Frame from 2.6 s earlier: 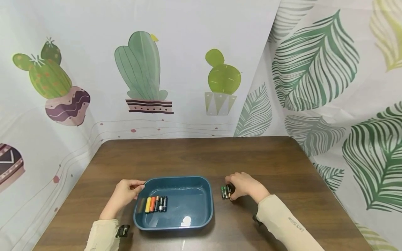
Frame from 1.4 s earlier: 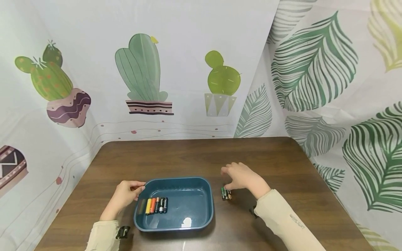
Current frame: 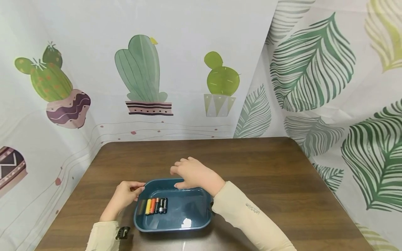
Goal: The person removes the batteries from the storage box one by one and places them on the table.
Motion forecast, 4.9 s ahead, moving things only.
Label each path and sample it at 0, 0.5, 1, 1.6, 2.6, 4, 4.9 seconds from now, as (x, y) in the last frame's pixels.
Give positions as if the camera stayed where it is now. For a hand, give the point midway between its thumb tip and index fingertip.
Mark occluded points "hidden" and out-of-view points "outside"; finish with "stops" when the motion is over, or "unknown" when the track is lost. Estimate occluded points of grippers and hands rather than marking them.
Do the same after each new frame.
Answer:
black battery: (165, 205) (165, 205) (165, 205) (165, 205) (165, 205) (169, 200) (179, 193)
right hand: (174, 182) (166, 192) (164, 199) (162, 204) (163, 208) (167, 202) (178, 194)

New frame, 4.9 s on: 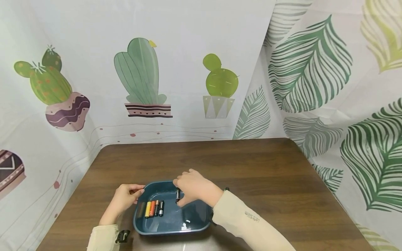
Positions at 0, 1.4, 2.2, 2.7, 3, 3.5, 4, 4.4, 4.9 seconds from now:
black battery: (178, 195) (214, 184) (231, 188) (232, 193) stops
right hand: (177, 196) (215, 188) (233, 192) (234, 195) (234, 195) (233, 196) (233, 196) (231, 189) (211, 179)

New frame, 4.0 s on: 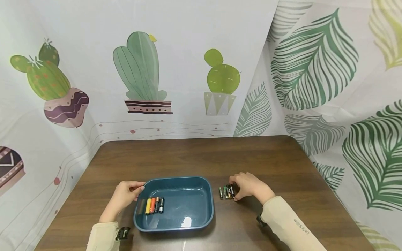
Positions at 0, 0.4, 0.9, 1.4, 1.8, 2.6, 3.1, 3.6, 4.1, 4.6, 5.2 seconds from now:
right hand: (234, 193) (232, 187) (212, 176) (189, 178) (174, 185) (160, 202) (160, 204) (161, 207) (161, 208) (161, 208) (160, 204)

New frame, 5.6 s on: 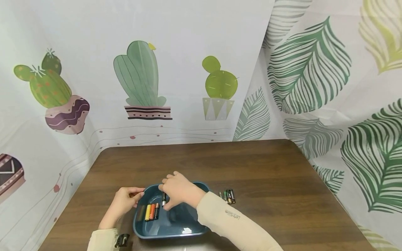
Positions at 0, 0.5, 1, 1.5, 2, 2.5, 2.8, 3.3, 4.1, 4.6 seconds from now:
black and silver battery: (164, 199) (173, 191) (188, 186) (206, 182) (222, 183) (236, 188) (236, 193) stops
right hand: (162, 201) (173, 193) (189, 189) (207, 185) (224, 186) (236, 191) (237, 196) (236, 197) (237, 196) (224, 186)

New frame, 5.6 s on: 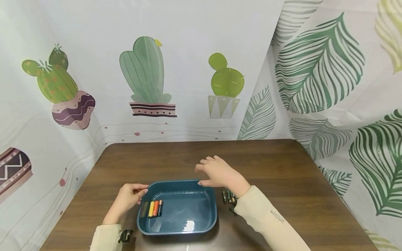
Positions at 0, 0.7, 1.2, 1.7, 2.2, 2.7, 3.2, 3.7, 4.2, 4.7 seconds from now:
right hand: (198, 179) (179, 181) (166, 189) (160, 201) (160, 205) (159, 209) (158, 211) (159, 212) (161, 211) (163, 209)

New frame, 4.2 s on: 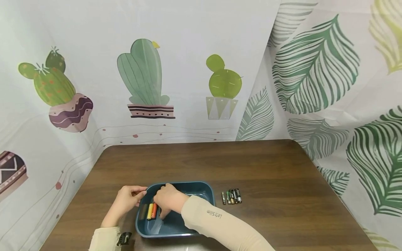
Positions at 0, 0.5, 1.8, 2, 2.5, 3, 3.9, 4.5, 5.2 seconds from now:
black and copper battery: (159, 211) (162, 209) (181, 194) (186, 192) (195, 189) (209, 186) (235, 185) (243, 193) (242, 195)
right hand: (159, 213) (161, 211) (183, 198) (188, 196) (197, 193) (210, 189) (236, 189) (245, 195) (244, 197)

